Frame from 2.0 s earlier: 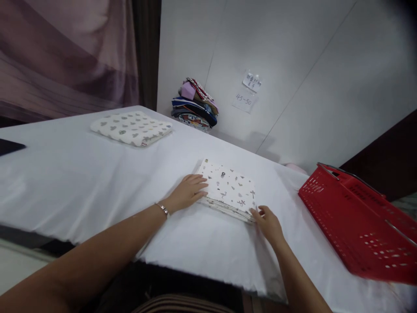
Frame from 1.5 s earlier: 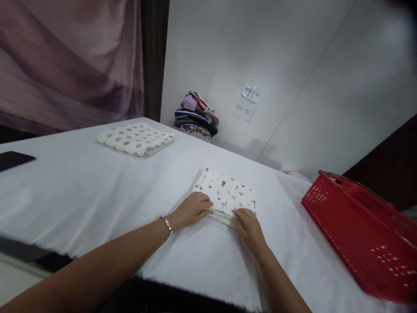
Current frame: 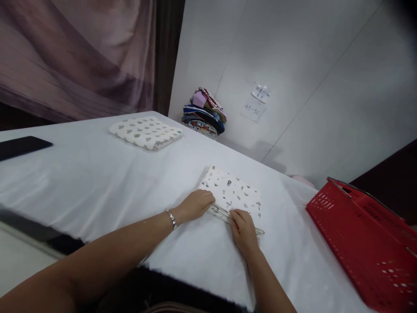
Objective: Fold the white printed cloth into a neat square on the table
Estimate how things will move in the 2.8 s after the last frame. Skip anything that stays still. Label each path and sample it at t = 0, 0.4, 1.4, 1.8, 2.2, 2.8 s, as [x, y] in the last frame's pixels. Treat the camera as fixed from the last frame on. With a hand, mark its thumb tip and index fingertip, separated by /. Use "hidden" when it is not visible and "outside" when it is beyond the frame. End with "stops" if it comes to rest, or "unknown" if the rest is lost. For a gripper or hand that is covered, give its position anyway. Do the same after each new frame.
left hand: [212, 203]/[212, 206] [212, 206]/[212, 208] [202, 201]/[206, 204] [218, 224]/[227, 209] [214, 220]/[223, 207] [205, 167]/[210, 157]
right hand: [232, 219]/[228, 211] [233, 217]/[228, 211] [233, 219]/[228, 213] [234, 222]/[227, 212] [247, 231]/[244, 219] [250, 205]/[244, 201]

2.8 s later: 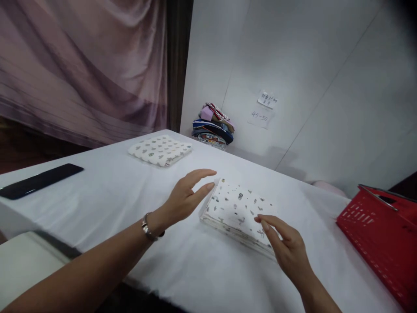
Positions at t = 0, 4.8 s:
left hand: [212, 187]/[217, 174] [199, 188]/[200, 185]

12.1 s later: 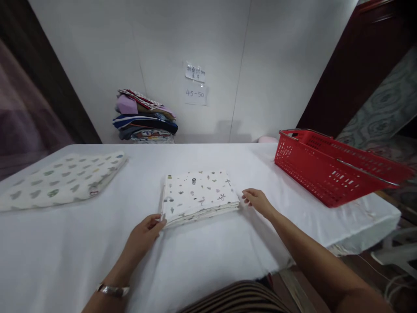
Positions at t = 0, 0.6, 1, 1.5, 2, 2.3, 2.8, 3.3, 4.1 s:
white cloth with small mixed prints: [199, 196] [199, 194] [200, 194] [201, 193] [200, 195] [202, 195] [199, 195] [199, 196] [207, 180]
left hand: [168, 219]/[164, 217] [169, 220]/[164, 217] [170, 221]/[165, 217] [178, 217]/[182, 200] [198, 222]/[195, 202] [190, 189]/[182, 178] [187, 184]/[177, 176] [181, 180]/[173, 173] [183, 168]/[170, 168]
right hand: [243, 192]/[241, 196] [233, 198]/[242, 203] [234, 201]/[242, 205] [228, 199]/[227, 187] [217, 213]/[212, 198] [212, 183]/[213, 174] [211, 181]/[213, 174] [210, 179]/[213, 171] [227, 173]/[233, 165]

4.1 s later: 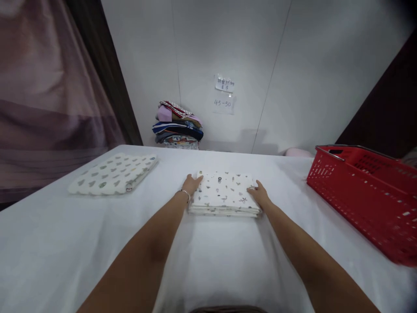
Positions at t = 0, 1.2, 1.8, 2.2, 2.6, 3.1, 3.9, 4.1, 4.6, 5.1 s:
left hand: [203, 177]/[192, 175] [218, 211]/[222, 206] [228, 211]/[232, 209] [237, 211]/[238, 212] [237, 211]/[237, 213] [241, 210]/[240, 212] [242, 212]/[242, 213] [242, 213]/[242, 213] [231, 215]/[237, 213] [190, 211]/[192, 206]
right hand: [248, 188]/[256, 180] [241, 211]/[236, 206] [245, 210]/[238, 205] [245, 208]/[238, 203] [254, 213]/[244, 204] [254, 211]/[245, 207] [250, 213]/[242, 205] [250, 212]/[242, 206] [250, 215]/[242, 208] [250, 216]/[242, 208]

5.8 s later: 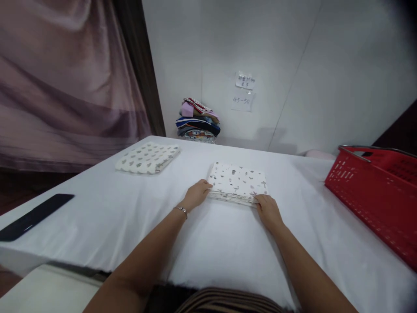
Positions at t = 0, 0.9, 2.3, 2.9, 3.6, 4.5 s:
left hand: [208, 190]/[213, 188] [205, 188]/[210, 190] [206, 192]/[212, 189] [220, 194]/[223, 191] [229, 194]/[229, 194] [227, 187]/[226, 183]
right hand: [260, 204]/[253, 198] [270, 198]/[273, 206] [270, 204]/[270, 205] [266, 203]/[264, 197] [250, 198]/[246, 196] [235, 204]/[232, 192]

